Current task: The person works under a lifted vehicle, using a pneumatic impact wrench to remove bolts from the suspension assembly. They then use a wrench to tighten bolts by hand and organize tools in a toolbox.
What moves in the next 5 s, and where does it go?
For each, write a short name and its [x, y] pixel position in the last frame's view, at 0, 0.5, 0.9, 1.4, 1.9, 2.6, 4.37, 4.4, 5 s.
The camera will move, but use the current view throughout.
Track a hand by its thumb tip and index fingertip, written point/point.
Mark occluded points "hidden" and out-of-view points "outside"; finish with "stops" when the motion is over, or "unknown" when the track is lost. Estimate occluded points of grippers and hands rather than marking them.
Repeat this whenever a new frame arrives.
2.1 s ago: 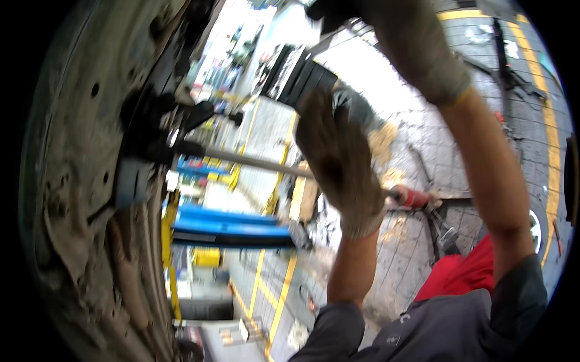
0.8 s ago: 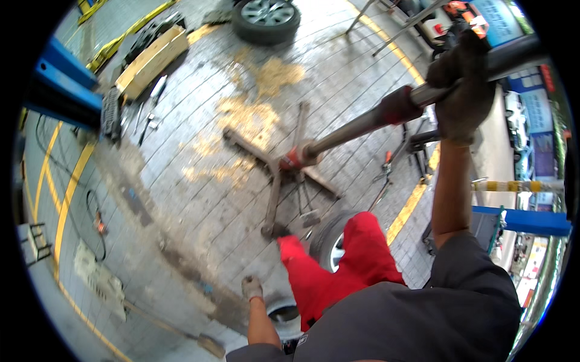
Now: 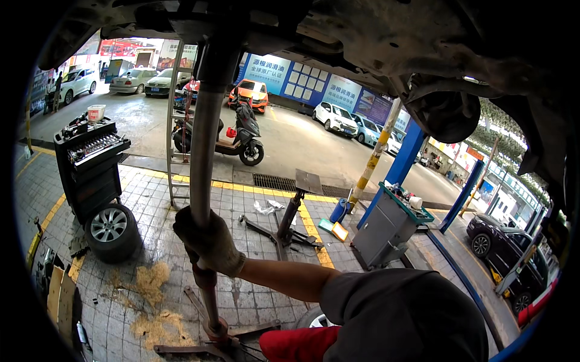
left hand: [226, 321]/[222, 323] outside outside outside unknown
right hand: [174, 225]/[180, 224] [210, 222]/[210, 207] [234, 181]/[235, 177] [289, 187]/[283, 187] [278, 216]/[280, 210] outside unknown

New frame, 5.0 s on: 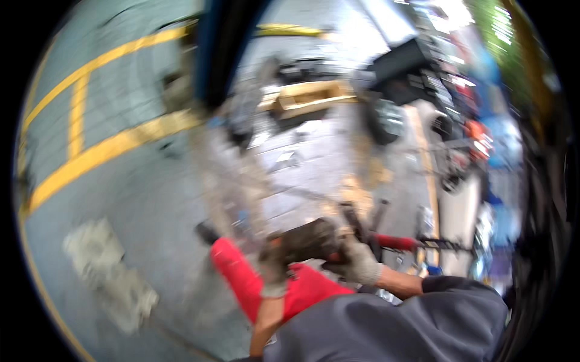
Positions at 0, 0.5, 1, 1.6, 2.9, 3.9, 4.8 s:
orange pneumatic impact wrench with air hose: [311, 241] [429, 259] [428, 249] [416, 240] [416, 201] [497, 201] [503, 197]
long steel socket extension bar: [291, 260] [394, 208] [391, 164] [435, 184] [450, 199] [532, 191] [538, 193]
left hand: [275, 247]/[277, 237] [403, 202]/[406, 210] [392, 136]/[401, 150] [436, 194]/[432, 206] [446, 201]/[442, 203] [522, 196]/[518, 201] [525, 195]/[523, 203]
right hand: [328, 270]/[332, 248] [375, 263]/[387, 237] [405, 259]/[417, 225] [381, 253]/[401, 235] [398, 210]/[399, 216] [494, 216]/[501, 217] [500, 209]/[507, 211]

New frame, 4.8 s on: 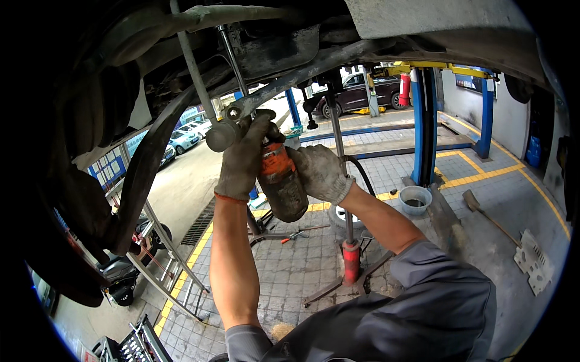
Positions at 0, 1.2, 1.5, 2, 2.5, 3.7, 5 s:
orange pneumatic impact wrench with air hose: [282, 180] [266, 174] [268, 172] [266, 173] [263, 174] [273, 177] [406, 212]
long steel socket extension bar: [237, 72] [226, 76] [229, 80] [229, 78] [225, 77] [232, 74] [409, 115]
left hand: [265, 116]/[274, 117] [273, 165]/[254, 150] [276, 162]/[258, 149] [272, 159]/[257, 147] [271, 161]/[256, 149] [264, 151]/[251, 134] [419, 149]/[414, 157]
right hand: [291, 172]/[288, 153] [284, 169]/[282, 159] [285, 170]/[284, 158] [283, 168]/[284, 158] [283, 166]/[283, 157] [290, 169]/[284, 144] [412, 202]/[416, 190]

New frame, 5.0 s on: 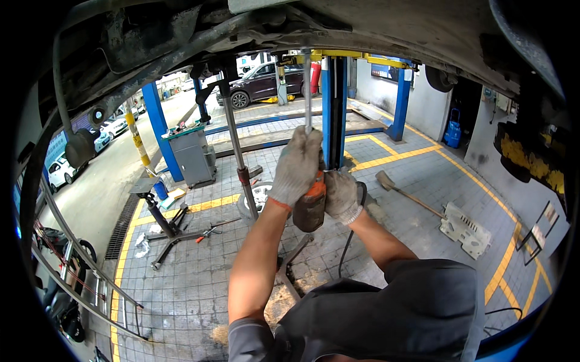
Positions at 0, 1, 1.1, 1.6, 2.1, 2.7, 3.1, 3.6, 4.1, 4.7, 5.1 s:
orange pneumatic impact wrench with air hose: [310, 201] [330, 187] [331, 187] [333, 186] [330, 182] [332, 183] [330, 178] [344, 201] [317, 259] [334, 240] [333, 217]
long steel socket extension bar: [308, 98] [325, 76] [328, 82] [332, 80] [329, 76] [330, 77] [325, 73] [349, 86] [312, 209] [283, 162] [262, 172]
left hand: [318, 134]/[314, 143] [335, 115]/[323, 118] [341, 123]/[326, 123] [347, 140]/[330, 138] [342, 130]/[327, 131] [342, 129]/[330, 132] [340, 123]/[327, 128] [353, 136]/[343, 139] [294, 197]/[328, 213] [299, 176]/[310, 187] [291, 169]/[303, 176]
right hand: [318, 189]/[320, 176] [330, 169]/[336, 159] [331, 170]/[336, 157] [332, 167]/[333, 151] [330, 165]/[335, 150] [332, 162]/[341, 152] [335, 162]/[340, 152] [342, 179]/[347, 161] [327, 257]/[326, 245] [309, 257]/[306, 237] [314, 248]/[303, 245]

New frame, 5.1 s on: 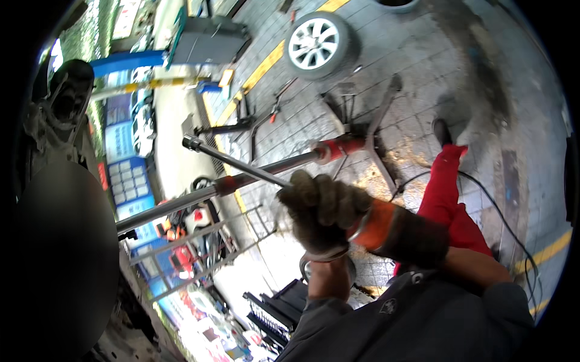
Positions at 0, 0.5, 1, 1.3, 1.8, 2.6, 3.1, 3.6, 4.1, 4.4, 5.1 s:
orange pneumatic impact wrench with air hose: [399, 233] [336, 81] [189, 65] [165, 71] [165, 76] [151, 103] [147, 99] [150, 103] [184, 135] [199, 132] [147, 153]
long steel socket extension bar: [249, 169] [200, 123] [75, 151] [51, 162] [52, 172] [46, 178] [44, 171] [43, 171] [64, 172] [103, 172] [90, 171]
left hand: [281, 198]/[314, 208] [213, 92]/[256, 86] [88, 118]/[120, 96] [66, 123]/[99, 104] [55, 147]/[83, 131] [66, 152]/[85, 147] [59, 143]/[79, 139] [59, 160]/[79, 151] [90, 167]/[101, 162] [121, 164]/[138, 162] [99, 173]/[112, 171]
right hand: [373, 247]/[365, 225] [351, 144]/[336, 153] [217, 97]/[213, 133] [191, 106]/[187, 136] [188, 107]/[181, 146] [162, 128]/[173, 131] [164, 125]/[178, 128] [152, 126]/[164, 135] [178, 158]/[175, 174] [200, 148]/[191, 159] [138, 160]/[135, 164]

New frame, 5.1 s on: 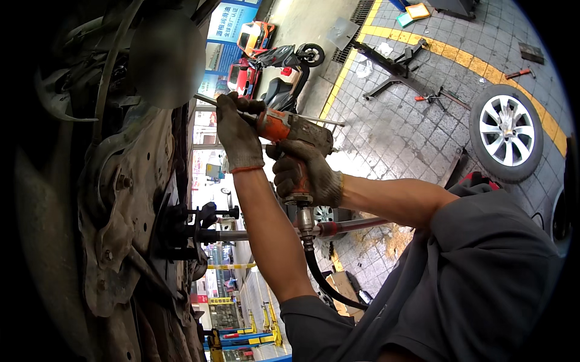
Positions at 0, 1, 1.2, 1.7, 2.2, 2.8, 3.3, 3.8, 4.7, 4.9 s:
orange pneumatic impact wrench with air hose: [295, 132] [250, 96] [250, 97] [253, 101] [244, 98] [246, 99] [244, 98] [244, 104] [257, 97] [293, 114]
long steel socket extension bar: [205, 100] [158, 87] [155, 86] [154, 87] [150, 84] [149, 86] [151, 83] [150, 87] [157, 82] [193, 88]
left hand: [218, 97]/[236, 96] [185, 84]/[204, 78] [186, 85]/[203, 81] [210, 80]/[213, 79] [195, 74]/[210, 73] [199, 73]/[210, 72] [200, 76]/[211, 73] [198, 78]/[210, 77] [213, 76]/[219, 75] [245, 81]/[263, 86]
right hand: [280, 144]/[276, 152] [239, 106]/[234, 112] [240, 108]/[235, 116] [234, 119]/[232, 126] [219, 117]/[228, 126] [219, 117]/[225, 125] [222, 118]/[225, 126] [221, 122]/[225, 133] [240, 114]/[232, 121] [281, 129]/[268, 137]

